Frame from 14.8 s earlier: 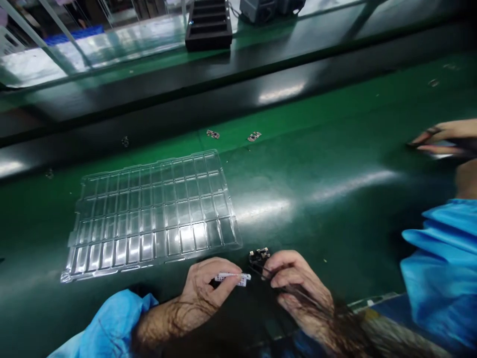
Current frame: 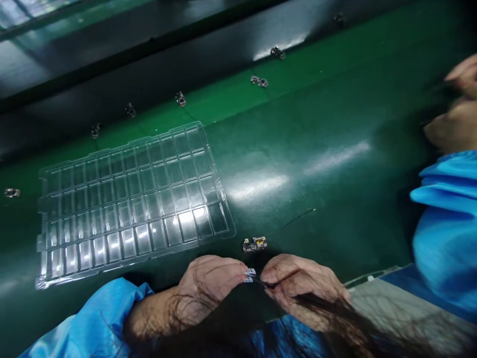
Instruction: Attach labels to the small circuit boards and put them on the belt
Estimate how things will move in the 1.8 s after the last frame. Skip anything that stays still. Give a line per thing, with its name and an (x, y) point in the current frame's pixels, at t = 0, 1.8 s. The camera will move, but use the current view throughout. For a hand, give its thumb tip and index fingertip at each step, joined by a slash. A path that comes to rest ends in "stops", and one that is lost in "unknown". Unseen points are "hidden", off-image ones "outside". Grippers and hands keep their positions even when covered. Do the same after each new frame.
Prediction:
left hand: (248, 295)/(249, 284) (251, 277)/(252, 272)

